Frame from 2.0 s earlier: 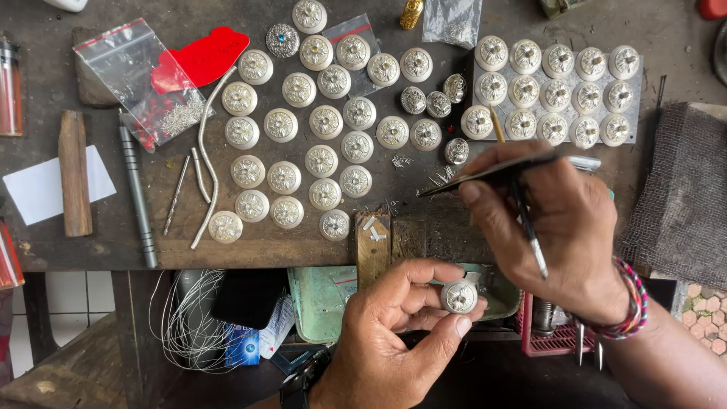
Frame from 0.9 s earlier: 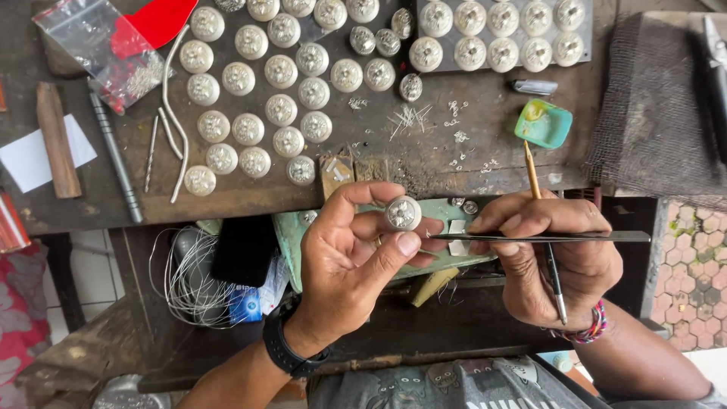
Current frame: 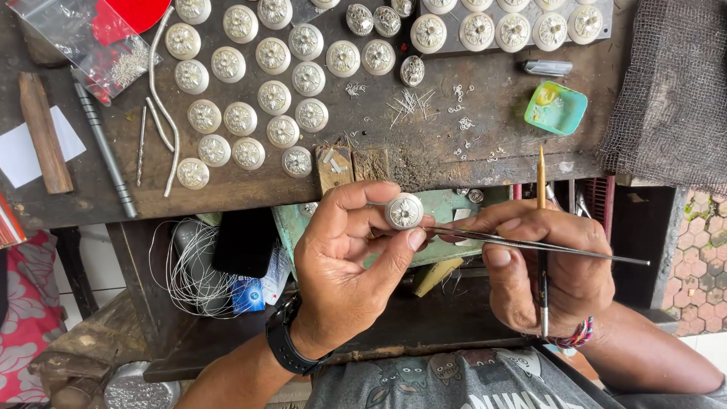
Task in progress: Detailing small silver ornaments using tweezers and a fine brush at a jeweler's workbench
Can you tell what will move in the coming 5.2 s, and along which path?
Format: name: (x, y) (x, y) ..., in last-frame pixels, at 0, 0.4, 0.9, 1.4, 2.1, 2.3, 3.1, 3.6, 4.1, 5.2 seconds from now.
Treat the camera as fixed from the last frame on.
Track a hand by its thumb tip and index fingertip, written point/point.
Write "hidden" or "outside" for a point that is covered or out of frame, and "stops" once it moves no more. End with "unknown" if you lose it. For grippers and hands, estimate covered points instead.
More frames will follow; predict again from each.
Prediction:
long metal tweezers: (536, 245) (532, 231) (533, 246) (532, 256) (525, 287) (526, 286) (524, 287) (520, 289) (530, 270) (532, 257)
fine brush with yellow and black handle: (543, 241) (540, 235) (536, 242) (536, 249) (533, 267) (534, 266) (533, 267) (533, 271) (538, 257) (539, 253)
left hand: (421, 235)/(395, 195) (421, 237)/(397, 196) (408, 234)/(387, 192) (407, 240)/(389, 196) (403, 237)/(386, 194) (403, 236)/(386, 196) (403, 236)/(386, 193) (405, 234)/(384, 194) (406, 241)/(391, 196) (413, 239)/(389, 197)
right hand: (496, 245)/(506, 246) (504, 236)/(518, 220) (496, 252)/(514, 233) (497, 259)/(516, 241) (489, 273)/(477, 260) (499, 269)/(465, 244) (503, 273)/(456, 244) (495, 276)/(451, 244) (495, 260)/(500, 264) (491, 255)/(495, 256)

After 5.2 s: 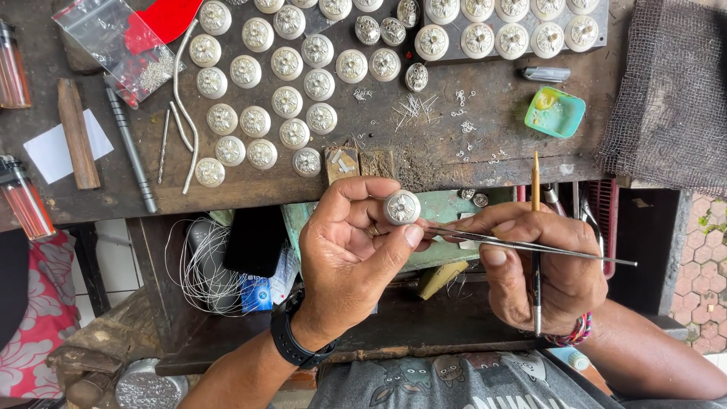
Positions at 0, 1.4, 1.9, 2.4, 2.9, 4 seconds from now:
round silver ornament: (402, 208) (423, 216) stops
long metal tweezers: (529, 247) (538, 226) (534, 228) (533, 229) (533, 230) (513, 199)
fine brush with yellow and black handle: (536, 243) (544, 233) (541, 234) (539, 234) (538, 236) (534, 214)
left hand: (417, 230)/(395, 191) (428, 241)/(424, 193) stops
right hand: (490, 245)/(495, 248) (510, 231)/(521, 218) (504, 234)/(511, 223) (502, 234)/(514, 222) (501, 234)/(508, 223) (492, 215)/(495, 204)

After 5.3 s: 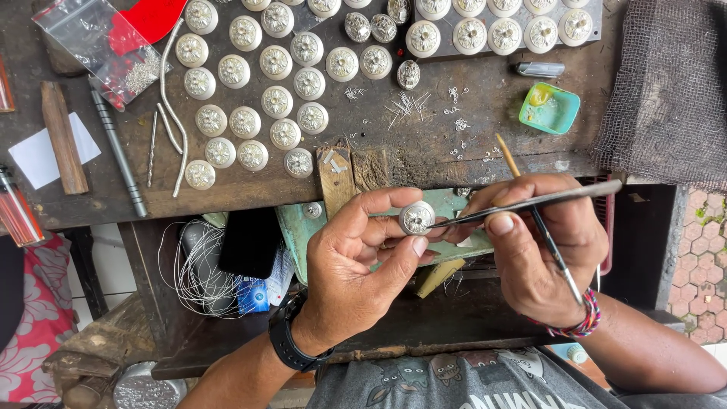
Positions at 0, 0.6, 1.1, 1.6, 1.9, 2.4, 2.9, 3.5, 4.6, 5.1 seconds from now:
long metal tweezers: (523, 204) (526, 246) (525, 246) (536, 283) (517, 278) (507, 275) (501, 270) (497, 268) (488, 266) (499, 266)
fine brush with yellow and black handle: (538, 219) (534, 244) (533, 245) (541, 260) (517, 253) (505, 250) (500, 246) (494, 245) (488, 245) (500, 245)
left hand: (423, 240)/(417, 197) (421, 239)/(415, 196) (421, 239)/(416, 196) (415, 241)/(416, 194) (412, 244)/(417, 196) (408, 246)/(420, 199) (408, 244)/(420, 197) (405, 241)/(420, 195) (406, 239)/(420, 196) (412, 241)/(420, 196)
right hand: (499, 218)/(506, 208) (485, 244)/(492, 248) (487, 245)/(494, 246) (503, 271)/(494, 263) (479, 280)/(476, 256) (474, 275)/(472, 256) (471, 266)/(469, 252) (467, 262)/(465, 249) (456, 255)/(458, 247) (463, 256)/(467, 246)

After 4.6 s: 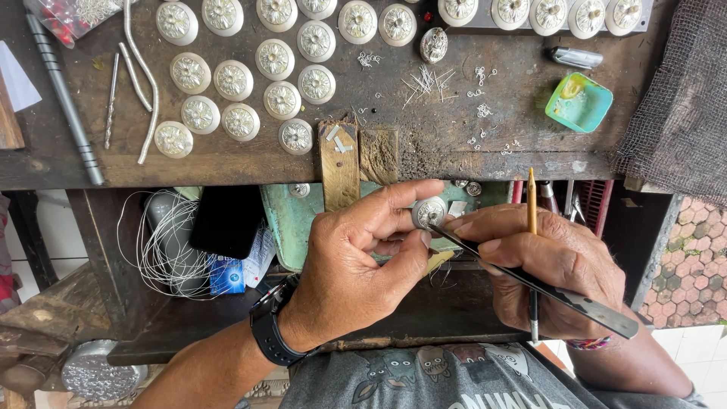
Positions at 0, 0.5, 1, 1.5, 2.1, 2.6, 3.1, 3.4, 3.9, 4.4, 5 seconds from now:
long metal tweezers: (532, 279) (542, 278) (561, 281) (555, 279) (562, 207) (558, 206) (554, 204) (553, 202) (564, 212) (562, 212) (570, 220)
fine brush with yellow and black handle: (533, 254) (545, 255) (562, 257) (556, 256) (571, 224) (565, 224) (563, 222) (562, 221) (568, 227) (565, 227) (571, 230)
left hand: (423, 235)/(445, 187) (430, 238)/(445, 188) (437, 240)/(445, 191) (439, 239)/(445, 191) stops
right hand: (493, 263)/(494, 252) (498, 263)/(503, 252) (514, 265)/(515, 253) (513, 262)/(514, 250) (537, 223)/(532, 207) (528, 220)/(525, 206) (524, 217)/(520, 206) (527, 216)/(521, 204) (536, 224)/(535, 210) (527, 222)/(529, 210) (539, 229)/(540, 212)

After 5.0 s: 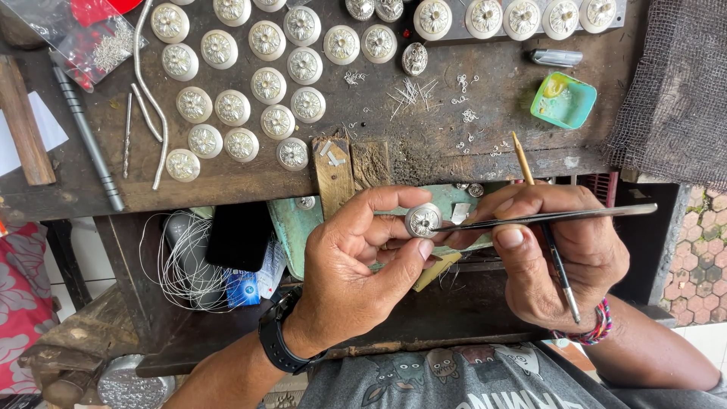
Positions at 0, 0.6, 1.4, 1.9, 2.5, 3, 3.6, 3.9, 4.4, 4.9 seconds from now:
round silver ornament: (423, 220) (423, 220) (422, 219) (422, 220) (425, 219) (425, 223) (434, 251) (437, 257) (438, 219) (426, 199)
long metal tweezers: (543, 218) (544, 222) (538, 224) (548, 238) (558, 239) (651, 264) (692, 279) (701, 297) (607, 247) (541, 280)
fine brush with yellow and black handle: (545, 227) (545, 230) (541, 232) (548, 238) (557, 238) (651, 258) (710, 284) (698, 303) (618, 248) (550, 251)
left hand: (429, 245)/(425, 198) (431, 244)/(426, 199) (429, 245)/(426, 200) (430, 244)/(428, 199) (430, 246)/(426, 198) (433, 248)/(425, 205) (444, 276)/(434, 232) (450, 279)/(435, 241) (456, 250)/(439, 201) (445, 221)/(416, 186)
right hand: (514, 229)/(516, 212) (510, 233)/(513, 215) (506, 232)/(511, 215) (508, 241)/(505, 235) (515, 242)/(514, 241) (599, 261)/(579, 233) (659, 284)/(663, 242) (654, 300)/(666, 265) (551, 243)/(542, 248) (492, 266)/(481, 229)

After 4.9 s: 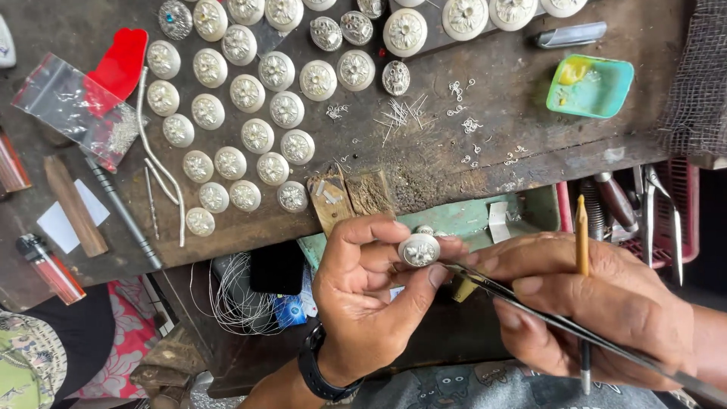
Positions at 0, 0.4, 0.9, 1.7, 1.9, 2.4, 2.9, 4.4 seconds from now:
long metal tweezers: (574, 329) (567, 321) (561, 320) (556, 320) (555, 320) (555, 320) (555, 320) (537, 330)
fine brush with yellow and black handle: (584, 293) (567, 283) (560, 282) (556, 283) (555, 283) (553, 283) (553, 284) (542, 299)
left hand: (444, 271)/(405, 237) (443, 267)/(400, 242) (443, 266)/(400, 245) (440, 265)/(400, 244) (439, 264)/(400, 244) (440, 266)/(402, 243) (441, 267)/(402, 243) (419, 272)/(411, 216)
right hand: (514, 309)/(494, 270) (501, 309)/(501, 280) (499, 308)/(497, 283) (494, 306)/(496, 286) (490, 307)/(501, 287) (492, 307)/(495, 284) (491, 308)/(495, 287) (485, 306)/(488, 298)

